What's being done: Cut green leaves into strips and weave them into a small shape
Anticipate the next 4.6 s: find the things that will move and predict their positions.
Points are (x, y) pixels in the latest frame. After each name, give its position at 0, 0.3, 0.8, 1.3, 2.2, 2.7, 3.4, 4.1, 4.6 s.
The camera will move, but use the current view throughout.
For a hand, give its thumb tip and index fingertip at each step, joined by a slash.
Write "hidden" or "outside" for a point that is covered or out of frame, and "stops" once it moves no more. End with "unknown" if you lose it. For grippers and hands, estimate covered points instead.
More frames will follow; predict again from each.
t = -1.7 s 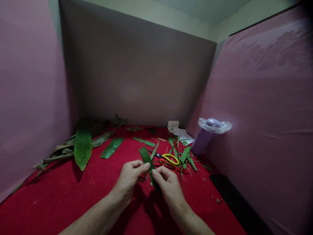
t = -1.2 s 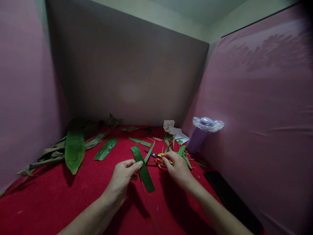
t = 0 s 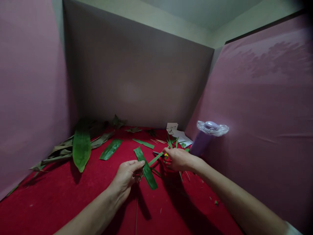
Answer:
short wide green leaf strip: (146, 168) (144, 166) (142, 161) (142, 161) (144, 163) (144, 163) (144, 163) (146, 164) (146, 165)
red and yellow handled scissors: (165, 156) (185, 171) (173, 202) (166, 200) (166, 198) (164, 197) (164, 199) (164, 197) (162, 196)
left hand: (146, 162)/(143, 168) (144, 160)/(141, 165) (141, 156)/(138, 161) (144, 155)/(141, 162) (145, 157)/(142, 164) (145, 157)/(142, 164) (145, 156)/(142, 163) (145, 158)/(144, 165) (146, 158)/(144, 166)
right hand: (170, 165)/(167, 157) (187, 179)/(181, 170) (176, 227)/(173, 208) (172, 219)/(162, 208) (167, 214)/(159, 204) (164, 214)/(159, 207) (164, 217)/(161, 209) (163, 213)/(160, 209) (165, 210)/(161, 210)

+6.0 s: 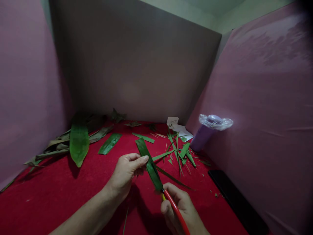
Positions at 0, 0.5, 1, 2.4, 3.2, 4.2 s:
right hand: (163, 203)/(160, 201) (163, 206)/(160, 195) (159, 201)/(163, 200) (168, 207)/(158, 196) (169, 202)/(160, 198) (165, 205)/(158, 188)

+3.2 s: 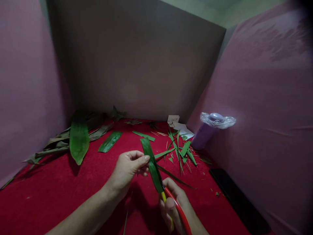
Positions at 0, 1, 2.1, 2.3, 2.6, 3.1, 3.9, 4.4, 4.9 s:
short wide green leaf strip: (153, 165) (152, 166) (154, 171) (154, 172) (155, 172) (156, 176) (156, 179) (156, 179) (156, 181)
red and yellow handled scissors: (166, 193) (165, 191) (165, 188) (164, 187) (164, 188) (165, 186) (165, 185) (166, 183) (166, 182)
left hand: (151, 156)/(149, 162) (151, 156)/(149, 163) (154, 161)/(150, 167) (155, 162)/(149, 169) (156, 162)/(149, 169) (157, 164)/(150, 170) (158, 166)/(151, 172) (159, 168)/(152, 174) (158, 170)/(152, 175)
right hand: (169, 201)/(160, 197) (166, 204)/(158, 187) (169, 201)/(158, 188) (167, 199)/(158, 188) (159, 194)/(161, 190) (169, 195)/(158, 187) (167, 194)/(158, 187) (158, 188)/(161, 188) (167, 188)/(162, 184)

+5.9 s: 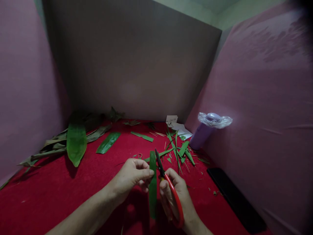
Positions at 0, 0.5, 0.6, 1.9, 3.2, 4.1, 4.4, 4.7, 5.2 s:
short wide green leaf strip: (153, 184) (128, 144) (128, 145) (122, 142) (134, 157) (141, 155) (140, 152) (151, 162) (159, 159)
red and yellow handled scissors: (166, 178) (167, 153) (167, 153) (177, 156) stops
left hand: (156, 172)/(150, 177) (126, 141)/(124, 142) (126, 142)/(124, 143) (121, 139)/(119, 141) (134, 151)/(132, 152) (140, 149)/(139, 153) (139, 147)/(137, 151) (150, 159)/(148, 164) (142, 149)/(144, 150)
right hand: (160, 178)/(165, 183) (172, 156)/(171, 156) (172, 155)/(170, 156) unknown

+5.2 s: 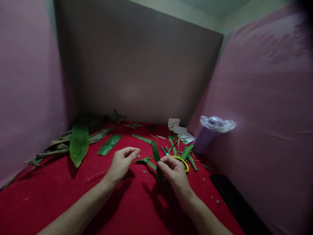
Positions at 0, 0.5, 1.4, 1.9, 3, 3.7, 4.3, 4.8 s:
short wide green leaf strip: (158, 163) (161, 162) (163, 160) (157, 157) (143, 162) (144, 163) (143, 164) (140, 163)
woven leaf piece with looped stem: (146, 161) (148, 161) (140, 158) (143, 169) (145, 167) (148, 169) (150, 171) (148, 167)
left hand: (141, 152)/(143, 153) (147, 157)/(145, 157) (144, 164)/(142, 161) (142, 173)/(144, 170) (144, 171)/(143, 168) (146, 173)/(146, 169) (148, 177)/(150, 172) (147, 171)/(148, 166)
right hand: (158, 162)/(161, 168) (161, 159)/(163, 164) (162, 156)/(164, 161) (157, 153)/(160, 156) (151, 170)/(150, 169) (156, 168)/(155, 171) stops

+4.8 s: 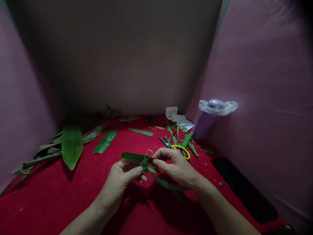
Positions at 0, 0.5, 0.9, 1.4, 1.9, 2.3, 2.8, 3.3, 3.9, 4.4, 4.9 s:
woven leaf piece with looped stem: (145, 163) (145, 164) (145, 165) (144, 164) (144, 164) (144, 164) (145, 164) (144, 164) (145, 163) (146, 167) (142, 168)
left hand: (145, 167)/(147, 160) (145, 167)/(146, 162) (144, 167)/(141, 161) (143, 166)/(140, 161) (143, 166)/(141, 161) (144, 166)/(143, 160) (145, 168)/(143, 161) (145, 167)/(146, 162) (145, 166)/(145, 161) (149, 169)/(150, 163) (141, 159)/(143, 162)
right hand: (155, 161)/(153, 165) (153, 161)/(153, 165) (153, 158)/(153, 161) (153, 159)/(154, 161) (152, 158)/(153, 161) (153, 159)/(154, 162) (152, 161)/(154, 164) (153, 159)/(154, 163) (149, 162)/(153, 166) (151, 159)/(146, 167) (156, 154)/(152, 157)

